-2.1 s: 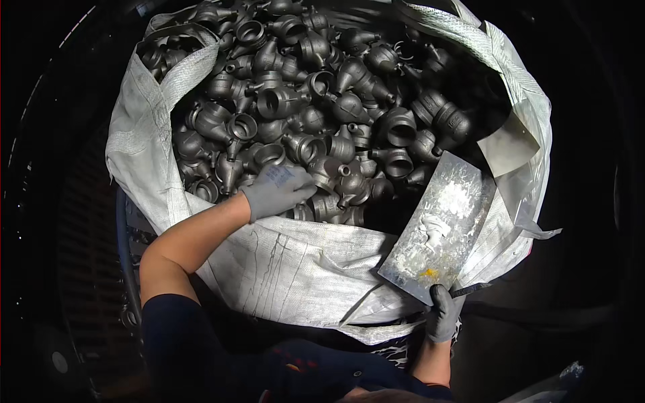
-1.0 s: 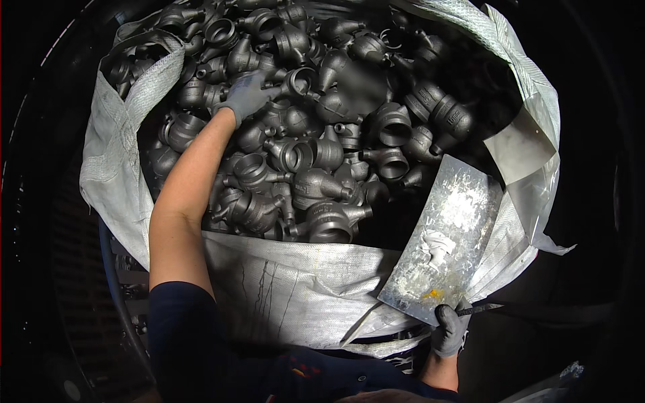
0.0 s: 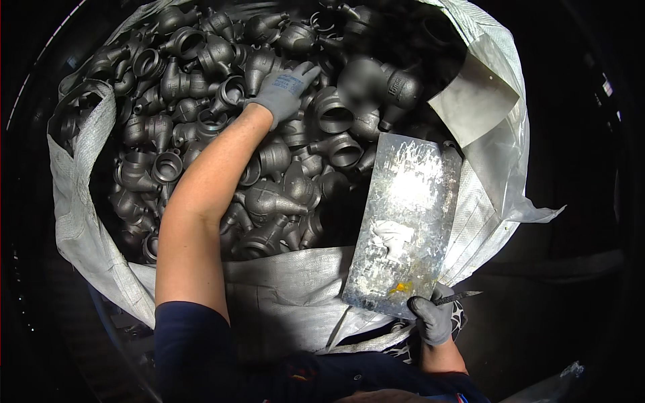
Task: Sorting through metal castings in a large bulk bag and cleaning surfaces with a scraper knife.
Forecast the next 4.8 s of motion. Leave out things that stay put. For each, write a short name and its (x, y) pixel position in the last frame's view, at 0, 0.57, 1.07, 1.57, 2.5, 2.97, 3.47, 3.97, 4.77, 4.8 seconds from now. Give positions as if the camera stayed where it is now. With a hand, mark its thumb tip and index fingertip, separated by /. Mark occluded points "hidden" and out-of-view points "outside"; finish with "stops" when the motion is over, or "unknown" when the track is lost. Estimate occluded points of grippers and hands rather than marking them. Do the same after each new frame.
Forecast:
putty-smeared metal plate: (401, 226) (401, 225) (400, 226) (398, 225) (442, 228) (435, 226) (428, 221) (425, 221) stops
thin scraper knife: (457, 297) (455, 293) (453, 294) (446, 289) (486, 298) (486, 294) (478, 295) (473, 290) (472, 303) (472, 301)
gray valve body casting: (262, 69) (262, 69) (280, 75) (281, 97) hidden hidden hidden hidden hidden hidden
gray valve body casting: (401, 88) (401, 88) (401, 88) (401, 88) (364, 160) (339, 205) (329, 213) stops
gray valve body casting: hidden hidden hidden hidden hidden hidden hidden (303, 137) (313, 150) (313, 151)
left hand: (299, 93)/(317, 67) (263, 139)/(265, 120) (266, 80)/(248, 57) (263, 103)/(249, 97) (401, 76)/(388, 68) (318, 220)/(327, 195) (330, 51)/(316, 42) (275, 141)/(268, 136) (381, 46)/(380, 28) (382, 49)/(379, 32)
right hand: (418, 297)/(411, 273) (414, 297)/(405, 284) (413, 301)/(402, 281) (411, 295)/(406, 271) (458, 298)/(439, 277) (447, 301)/(436, 275) (437, 303)/(426, 285) (435, 298)/(426, 277) (434, 302)/(423, 288) (434, 301)/(423, 288)

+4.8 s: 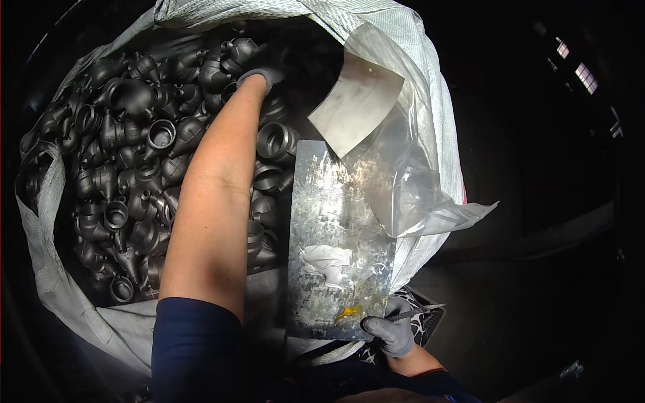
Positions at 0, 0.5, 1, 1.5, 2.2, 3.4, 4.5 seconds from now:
putty-smeared metal plate: (342, 241) (336, 242) (345, 239) (349, 244) (344, 240) (328, 251) (357, 237)
thin scraper knife: (416, 312) (414, 304) (425, 311) (422, 316) (421, 291) (422, 288) (417, 273)
left hand: (290, 62)/(286, 44) (235, 134)/(231, 114) (269, 68)/(269, 65) (317, 53)/(319, 49) (188, 175)/(195, 163) (313, 49)/(298, 37) (192, 178)/(200, 156)
right hand: (368, 319)/(355, 307) (369, 317)/(352, 304) (370, 326)/(353, 307) (371, 322)/(356, 306) (381, 308)/(360, 285) (389, 321)/(360, 293) (394, 300)/(368, 263)

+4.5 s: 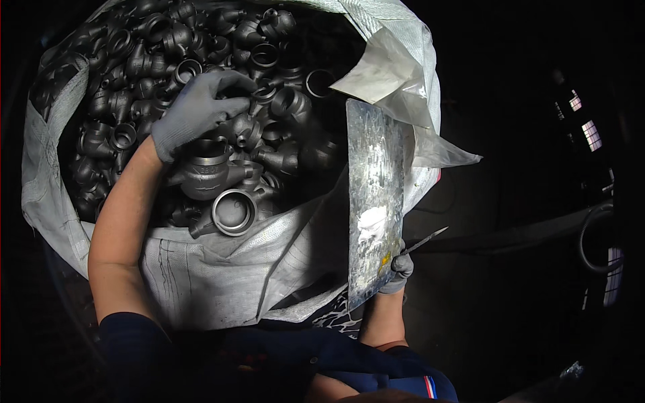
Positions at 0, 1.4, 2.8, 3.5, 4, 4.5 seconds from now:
putty-smeared metal plate: (375, 199) (380, 199) (371, 208) (383, 214) (371, 211) (363, 193)
thin scraper knife: (423, 242) (426, 244) (427, 253) (431, 260) (428, 262) (426, 235)
left hand: (245, 103)/(253, 89) (279, 73)/(277, 51) (357, 71)/(350, 61) (355, 59)/(346, 48) (352, 46)/(345, 37) (212, 137)/(214, 120)
right hand: (398, 265)/(380, 225) (400, 266)/(380, 226) (397, 277)/(382, 247) (398, 285)/(391, 245) (375, 274)/(381, 233) (398, 256)/(377, 234)

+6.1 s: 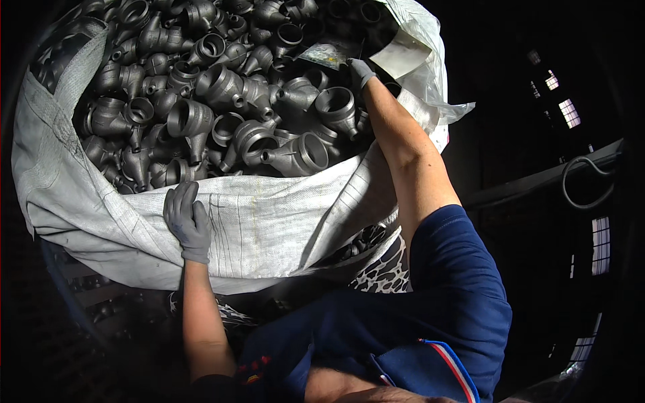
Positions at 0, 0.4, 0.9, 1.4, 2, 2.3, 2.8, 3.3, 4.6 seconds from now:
putty-smeared metal plate: (329, 53) (290, 68) stops
thin scraper knife: (361, 50) (322, 61) (303, 197) hidden hidden hidden hidden hidden hidden
gray valve body casting: (300, 156) (300, 156) (300, 156) (300, 156) (287, 166) (289, 165) (289, 164) (284, 168) (263, 186)
left hand: (198, 203)/(192, 185) (189, 214)/(184, 200) (199, 241)/(193, 245) (245, 162)/(231, 147) (255, 170)/(235, 149) (258, 171)/(239, 150) (257, 167)/(236, 147) (257, 167)/(235, 147) (195, 180)/(196, 176)
right hand: (340, 56)/(335, 57) (318, 94)/(306, 87) (319, 209)/(316, 201) (304, 216)/(301, 194) stops

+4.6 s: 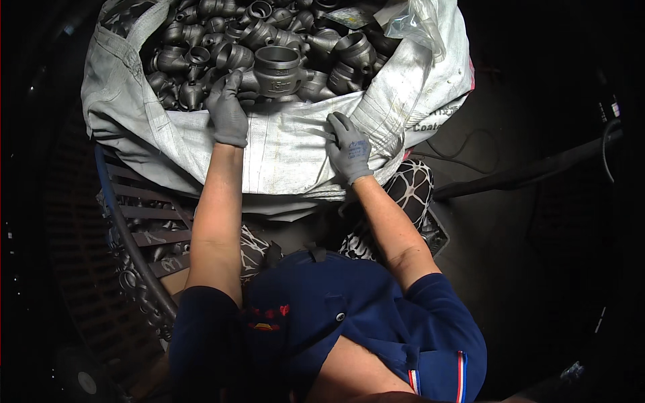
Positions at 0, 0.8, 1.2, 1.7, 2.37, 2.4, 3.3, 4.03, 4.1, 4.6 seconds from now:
thin scraper knife: hidden (353, 117) (356, 113) (326, 164) (343, 155) (342, 155) (344, 158) (312, 175) (311, 172) (302, 183)
gray valve body casting: (275, 73) (286, 164) (273, 175) (261, 161) (267, 159) (267, 159) (270, 175) (261, 174) (263, 172) (257, 179)
left hand: (236, 74)/(240, 73) (230, 165)/(255, 154) (252, 163)/(281, 149) (231, 150)/(247, 136) (234, 156)/(230, 133) (235, 157)/(231, 133) (240, 154)/(241, 139) (235, 152)/(250, 140) (238, 151)/(253, 139) (239, 159)/(254, 147)
right hand: (331, 139)/(331, 116) (324, 135)/(309, 137) (331, 135)/(316, 131) (294, 190)/(294, 171) (323, 166)/(306, 173) (323, 166)/(307, 177) (318, 176)/(312, 165) (307, 181)/(298, 194) (307, 180)/(296, 193) (299, 186)/(286, 198)

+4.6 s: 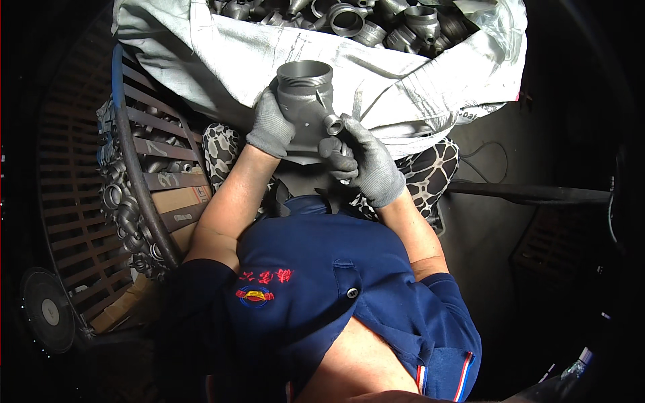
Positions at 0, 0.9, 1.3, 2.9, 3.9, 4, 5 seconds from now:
thin scraper knife: (355, 116) (370, 106) (346, 130) (391, 72) (401, 93) (412, 92) (406, 95)
gray valve body casting: (305, 99) (140, 19) (74, 146) hidden hidden hidden hidden
gray valve body casting: (346, 20) (346, 20) (346, 20) (336, 47) (327, 74) (328, 72) (347, 74)
left hand: (280, 80)/(300, 72) (92, 24)/(102, 11) (68, 143)/(73, 138) (317, 39)/(330, 39) (303, 55)/(328, 51) (294, 54)/(311, 49) (307, 58)/(312, 42)
right hand: (349, 119)/(333, 127) (377, 116)/(349, 118) (376, 116)/(353, 125) (358, 81)/(360, 65) (355, 104)/(363, 76) (369, 96)/(370, 77) (391, 96)/(366, 114)

